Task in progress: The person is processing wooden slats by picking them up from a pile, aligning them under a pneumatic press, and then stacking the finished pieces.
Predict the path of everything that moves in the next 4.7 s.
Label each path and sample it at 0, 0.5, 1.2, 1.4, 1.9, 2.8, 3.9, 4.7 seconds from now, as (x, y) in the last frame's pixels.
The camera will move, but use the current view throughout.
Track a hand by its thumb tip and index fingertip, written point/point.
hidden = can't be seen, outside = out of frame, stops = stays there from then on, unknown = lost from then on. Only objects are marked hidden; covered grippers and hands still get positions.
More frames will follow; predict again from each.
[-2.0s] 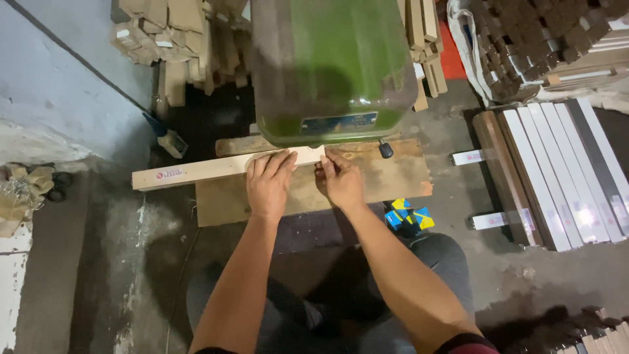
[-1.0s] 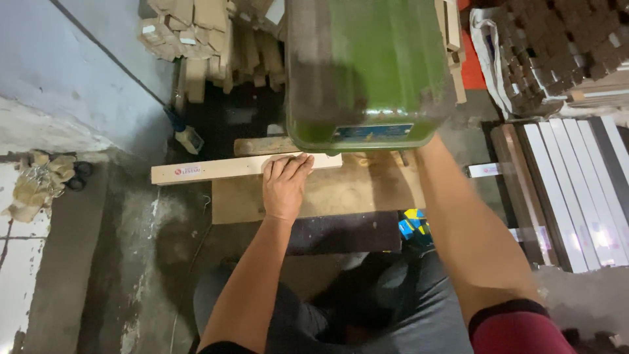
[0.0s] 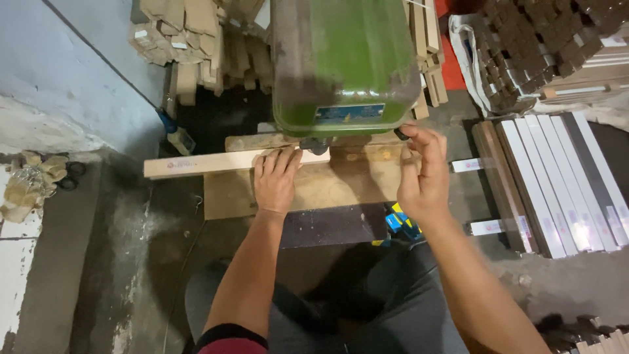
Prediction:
light wood slat pack: (237, 161) (238, 161) (241, 161) (241, 160) (240, 160) (274, 168) (363, 152) (364, 153)
press feed handle with black knobs: (402, 133) (401, 132) (384, 149) (392, 146) (388, 140) (385, 149) stops
left hand: (300, 163)/(299, 152) (297, 164)/(299, 152) (287, 167)/(300, 150) (289, 168)/(301, 152) (298, 165)/(303, 152) (206, 166)/(176, 171) (306, 167)/(302, 148) (309, 169)/(304, 149)
right hand: (410, 152)/(407, 131) (407, 145)/(404, 129) (409, 57)/(411, 43) (400, 54)/(398, 35) (388, 130)/(384, 126) (361, 163)/(363, 162) (411, 149)/(408, 137) (383, 148)/(378, 147)

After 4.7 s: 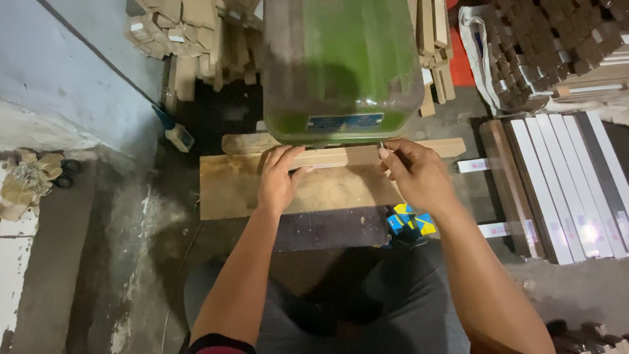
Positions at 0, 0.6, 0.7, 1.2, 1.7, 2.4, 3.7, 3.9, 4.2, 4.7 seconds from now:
light wood slat pack: (366, 155) (365, 155) (367, 155) (369, 154) (366, 154) (364, 151) (365, 150) (365, 152) (355, 165) (270, 168)
left hand: (308, 171)/(303, 151) (312, 169)/(303, 149) (313, 167)/(304, 147) (311, 165)/(304, 147) (310, 167)/(302, 148) (305, 163)/(295, 147) (308, 163)/(296, 147) (315, 167)/(297, 150) (298, 177)/(290, 156) (197, 175)/(183, 163)
right hand: (384, 153)/(380, 152) (380, 151)/(378, 153) (379, 147)/(378, 161) (375, 117)/(368, 113) (371, 165)/(370, 167) (404, 139)/(382, 154) (424, 153)/(410, 135) (439, 155)/(431, 140) (434, 170)/(427, 158) (346, 177)/(348, 155)

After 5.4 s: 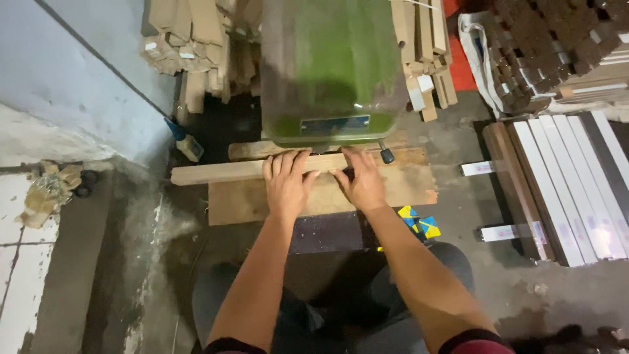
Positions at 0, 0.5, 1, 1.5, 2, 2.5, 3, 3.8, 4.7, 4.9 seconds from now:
light wood slat pack: (263, 170) (262, 169) (262, 168) (262, 169) (261, 166) (260, 163) (261, 163) (267, 161) (411, 268) (482, 309)
press feed handle with black knobs: (386, 154) (386, 154) (397, 136) (400, 133) (384, 153) (387, 145) (399, 148) (387, 148) hidden hidden
left hand: (318, 175)/(308, 152) (316, 173)/(307, 153) (315, 172)/(308, 153) (315, 171)/(308, 153) (316, 164)/(312, 151) (314, 162)/(311, 150) (313, 161)/(311, 151) (264, 175)/(256, 150) (393, 263)/(413, 256) (509, 333)/(526, 335)
right hand: (333, 172)/(342, 150) (371, 158)/(365, 158) (381, 140)/(390, 147) (380, 142)/(391, 151) (388, 152)/(387, 168) (371, 146)/(381, 159) (377, 140)/(381, 149) (335, 168)/(345, 155) (446, 315)/(460, 298) outside

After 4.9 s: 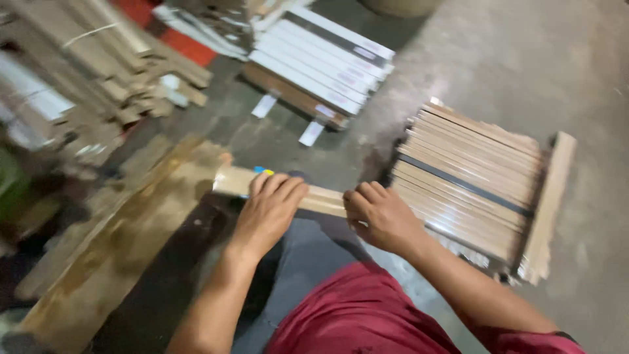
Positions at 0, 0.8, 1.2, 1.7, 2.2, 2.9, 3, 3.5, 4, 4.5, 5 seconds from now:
light wood slat pack: (300, 198) (502, 197) (510, 203) (513, 204) (518, 206) (531, 200) (531, 200) (531, 200) (531, 200) (531, 200) hidden
dark brown slat pack: (295, 96) (295, 96) (295, 96) (295, 96) (295, 96) (295, 96) (295, 96) (295, 96) (286, 95) (285, 103) (272, 141)
left hand: (299, 200)/(307, 191) (494, 235)/(498, 198) (514, 280)/(514, 232) (515, 290)/(513, 240) (509, 288)/(510, 244) (399, 163)/(400, 150) (368, 154)/(364, 139) (311, 130)/(306, 125) (312, 130)/(305, 129) (309, 118)/(312, 126) (265, 184)/(261, 166)
right hand: (352, 227)/(351, 203) (496, 208)/(513, 218) (502, 208)/(517, 216) (505, 208)/(525, 212) (512, 209)/(547, 200) (415, 165)/(422, 151) (375, 159)/(377, 154) (340, 126)/(345, 136) (341, 126)/(340, 134) (329, 134)/(328, 140) (295, 156)/(296, 151)

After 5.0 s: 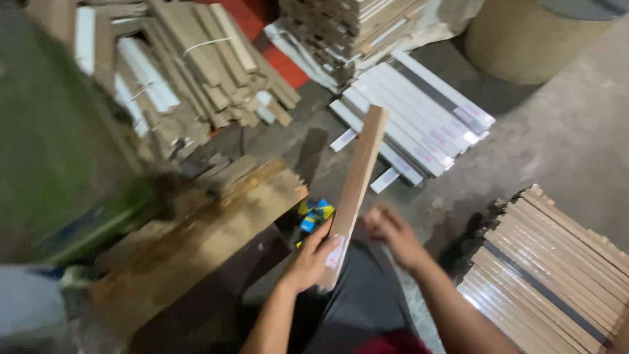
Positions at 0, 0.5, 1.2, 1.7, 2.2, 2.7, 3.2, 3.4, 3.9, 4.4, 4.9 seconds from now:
dark brown slat pack: (354, 195) (280, 267) (218, 231) (204, 224) (196, 217) (194, 216) (192, 218) (193, 217) (186, 220) stops
press feed handle with black knobs: hidden (215, 191) (215, 191) (215, 191) (215, 191) (215, 191) (215, 191) (215, 191) (215, 191) (209, 183) (211, 164)
left hand: (337, 240)/(336, 215) outside/(209, 319) (124, 301)/(122, 302) (116, 290)/(116, 281) (117, 280)/(111, 277) (112, 281)/(104, 279) (107, 283)/(97, 280) (112, 281)/(101, 280) (180, 241)/(165, 230) (180, 237)/(177, 228) (176, 239)/(176, 228)
right hand: (373, 217)/(373, 207) (317, 209)/(340, 193) (287, 179)/(288, 180) (267, 179)/(270, 177) (270, 168)/(267, 173) (268, 169)/(264, 174) (267, 169)/(266, 171) (266, 169)/(265, 170) (250, 169)/(255, 170) (196, 189)/(206, 200) (137, 127)/(145, 137)

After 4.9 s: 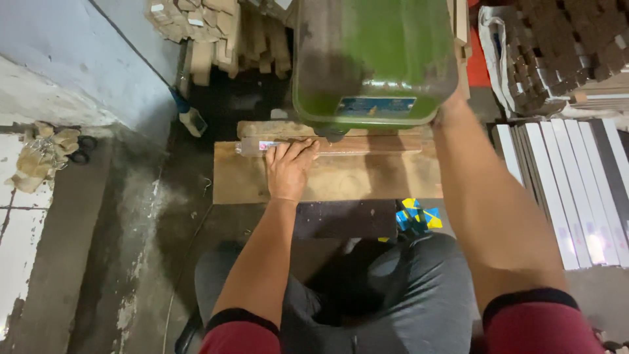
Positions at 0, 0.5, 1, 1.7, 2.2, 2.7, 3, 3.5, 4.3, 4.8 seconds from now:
dark brown slat pack: (329, 146) (328, 148) (330, 146) (332, 146) (332, 147) (328, 147) (328, 148) (334, 145) (371, 147) (369, 147)
press feed handle with black knobs: (432, 120) (388, 136) (425, 131) (408, 145) (420, 126) (405, 141) stops
left hand: (313, 156)/(318, 146) (313, 157)/(318, 146) (311, 156)/(316, 145) (307, 152)/(318, 148) (302, 156)/(318, 145) (312, 157)/(318, 146) (300, 154)/(299, 137) (251, 150)/(242, 148) (290, 151)/(283, 147) (288, 151)/(269, 139)
right hand: (402, 37)/(401, 53) (452, 110)/(439, 87) (431, 147)/(425, 131) (457, 71)/(459, 57) (422, 53)/(417, 45) (426, 150)/(418, 144) (418, 151)/(417, 151) (423, 148)/(420, 149) (459, 153)/(456, 153) (461, 145)/(467, 144)

